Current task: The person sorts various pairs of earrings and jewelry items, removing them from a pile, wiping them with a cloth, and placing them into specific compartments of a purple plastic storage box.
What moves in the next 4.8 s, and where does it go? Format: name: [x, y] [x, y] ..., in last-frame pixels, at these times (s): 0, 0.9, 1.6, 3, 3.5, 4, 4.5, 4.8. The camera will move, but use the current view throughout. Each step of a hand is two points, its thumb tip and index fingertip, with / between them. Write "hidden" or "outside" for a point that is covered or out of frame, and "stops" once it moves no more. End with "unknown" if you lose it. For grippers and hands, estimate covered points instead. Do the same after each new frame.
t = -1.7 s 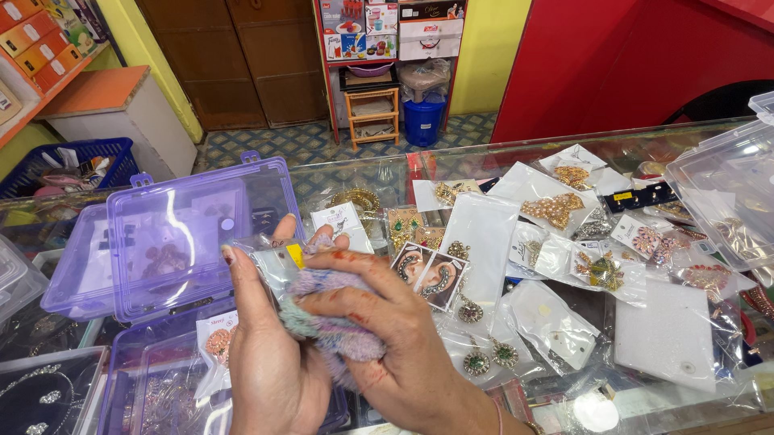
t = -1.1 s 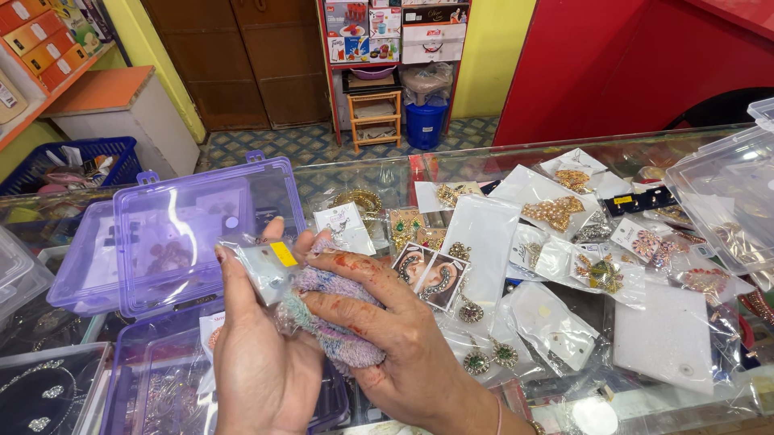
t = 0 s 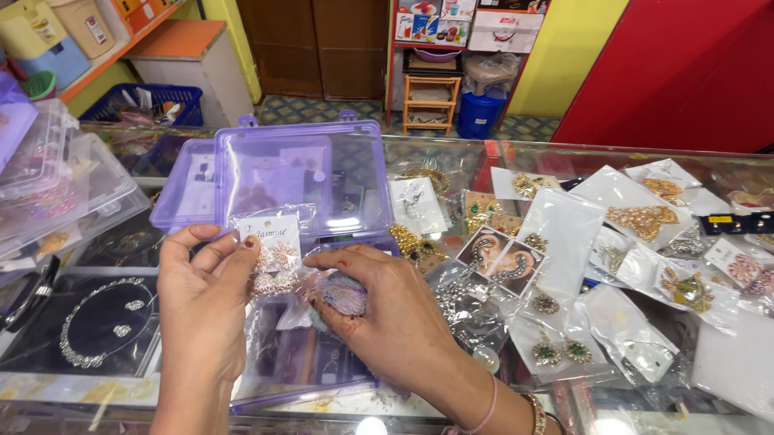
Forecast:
pastel multicolored cloth: [339, 298] [289, 326] [299, 338] [312, 319] [424, 282] [707, 275] outside outside
peach Jasmine earring packet: [269, 254] [235, 283] [241, 285] [270, 279] [374, 273] stops
left hand: [252, 245]/[216, 230] [253, 313]/[225, 249] [265, 329]/[232, 266] [276, 325]/[286, 255] [376, 287]/[384, 212] [623, 274]/[647, 205] [768, 253]/outside [773, 251]/[753, 223]
right hand: [312, 306]/[309, 264] [271, 345]/[276, 302] [305, 354]/[291, 290] [324, 340]/[298, 273] [427, 289]/[411, 231] [687, 267]/[690, 221] outside outside

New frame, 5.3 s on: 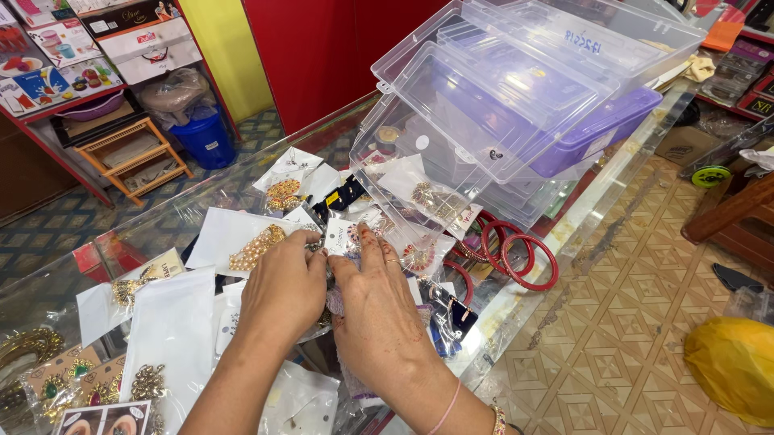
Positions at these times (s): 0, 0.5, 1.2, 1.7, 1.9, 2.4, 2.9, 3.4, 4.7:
pastel multicolored cloth: [336, 300] [298, 315] outside outside outside outside outside outside outside
purple and pink Jasmine earring packet: [345, 237] [296, 239] hidden hidden hidden outside outside outside outside
left hand: [320, 255]/[313, 241] [262, 245]/[266, 259] outside outside outside outside unknown
right hand: [349, 311]/[338, 250] [299, 332]/[282, 260] outside outside outside outside outside outside unknown

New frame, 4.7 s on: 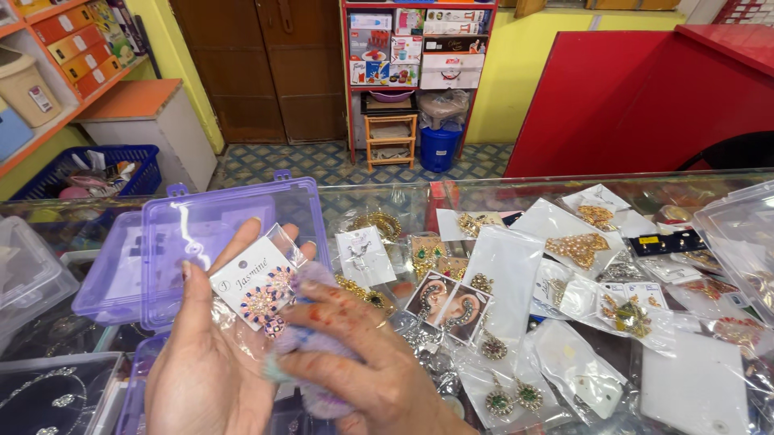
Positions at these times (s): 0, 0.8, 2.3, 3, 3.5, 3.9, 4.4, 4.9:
pastel multicolored cloth: [317, 350] [292, 314] [261, 389] [237, 412] [240, 411] [261, 398] [261, 392] [285, 383]
purple and pink Jasmine earring packet: [260, 288] [249, 317] [190, 406] outside outside [210, 432] outside outside
purple plastic storage box: [230, 308] [230, 308] [230, 308] [230, 308] [230, 308] [240, 312] [256, 302] [262, 300]
orange round earring packet: [319, 340] [319, 340] [319, 340] [319, 340] [319, 340] [319, 340] [319, 340] [322, 321]
left hand: [178, 269]/[256, 226] [185, 298]/[245, 283] [173, 381]/[186, 337] [154, 412]/[169, 382] outside/[175, 389] [220, 426]/[195, 365] [215, 417]/[214, 355] [218, 415]/[220, 351]
right hand: [315, 400]/[293, 357] [315, 353]/[270, 259] [222, 407]/[220, 387] [214, 427]/[215, 392] [232, 433]/[225, 390] [262, 413]/[261, 340] [262, 404]/[262, 341] [288, 400]/[281, 360]

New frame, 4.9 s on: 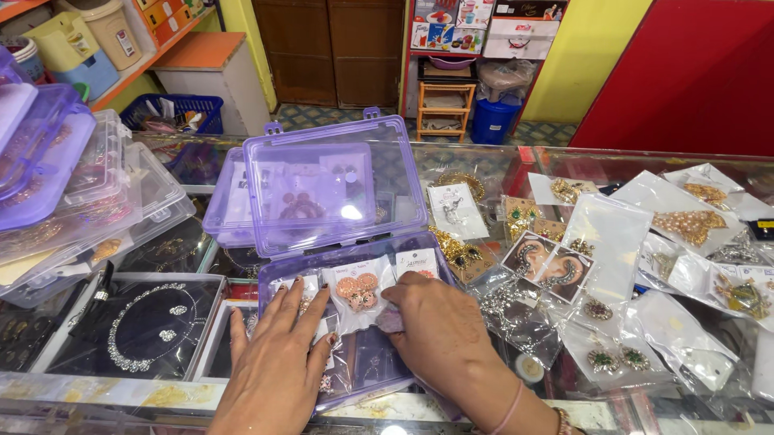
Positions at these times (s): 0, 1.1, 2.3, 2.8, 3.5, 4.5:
pastel multicolored cloth: [389, 319] [423, 310] [692, 261] outside [773, 282] outside
mint and gold earring packet: [659, 260] [659, 260] [659, 260] [666, 261] [675, 263] [656, 273]
purple plastic storage box: [345, 248] [340, 250] [310, 243] stops
peach round earring packet: [358, 291] [373, 290] [398, 291] stops
olive and gold earring packet: [741, 295] [741, 295] [741, 295] [741, 295] [755, 276] hidden
left hand: [324, 340]/[322, 285] [376, 325]/[371, 271] [587, 266]/[622, 202] [712, 260]/[717, 209] [731, 275]/[765, 230] [705, 291]/[703, 227]
right hand: [394, 334]/[385, 298] [429, 304]/[427, 289] [699, 280]/[671, 215] outside [766, 300]/[770, 244] outside/[767, 258]

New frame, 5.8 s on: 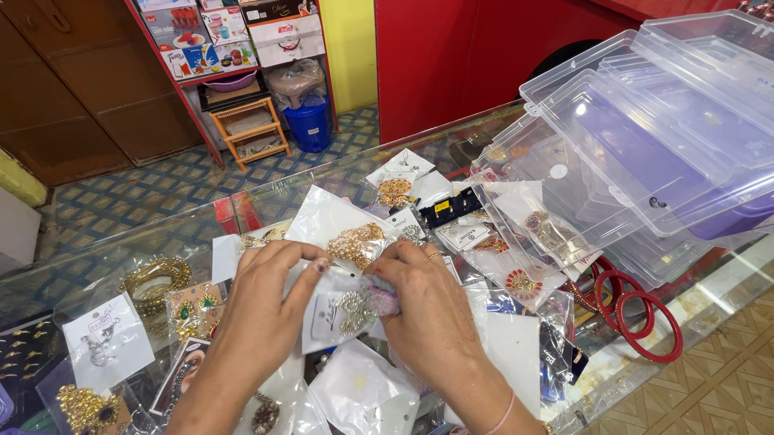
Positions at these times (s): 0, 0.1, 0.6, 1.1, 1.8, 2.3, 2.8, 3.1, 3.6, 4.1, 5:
pastel multicolored cloth: [381, 296] [383, 289] [382, 309] [255, 319] [41, 423] outside outside outside outside outside outside
mint and gold earring packet: [342, 312] [340, 302] [311, 270] [161, 348] outside outside outside outside outside outside outside
left hand: [322, 265]/[321, 257] [313, 259]/[317, 248] [259, 274]/[290, 252] [139, 324]/[175, 295] outside outside outside outside outside outside outside
right hand: [392, 305]/[374, 277] [391, 297]/[376, 270] [347, 262]/[350, 245] [282, 251]/[301, 222] [33, 366]/[85, 320] outside outside outside outside/[3, 392] [55, 410]/[85, 356] outside

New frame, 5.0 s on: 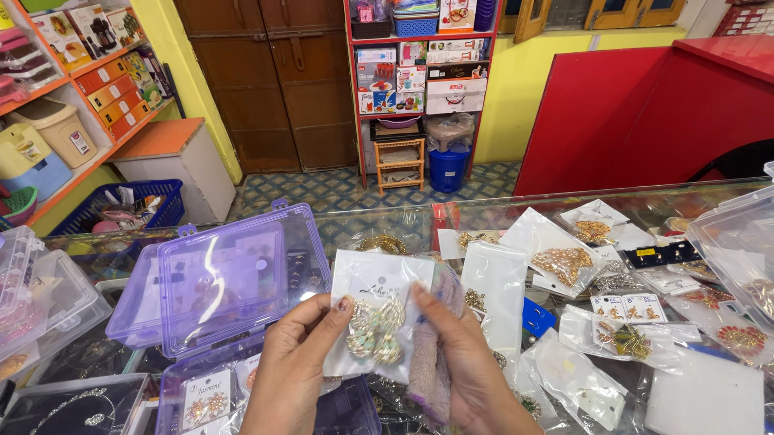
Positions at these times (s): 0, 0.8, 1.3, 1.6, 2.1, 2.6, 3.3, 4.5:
pastel multicolored cloth: [431, 350] [408, 368] [411, 282] [337, 310] [322, 344] [345, 337] [334, 312] [347, 348]
mint and gold earring packet: [375, 320] [363, 312] [352, 310] [321, 277] [299, 283] [276, 314] [268, 330] [294, 392]
left hand: [346, 302]/[362, 307] [327, 291]/[344, 283] [321, 294]/[347, 288] [291, 291]/[325, 274] [255, 291]/[302, 283] [221, 303]/[273, 287] [214, 315]/[264, 294] [254, 363]/[266, 345]
right hand: [420, 280]/[403, 277] [377, 322]/[369, 305] [409, 299]/[431, 239] [361, 352]/[326, 294] [352, 390]/[315, 345] [375, 376]/[339, 345] [354, 346]/[334, 303] [319, 375]/[329, 353]

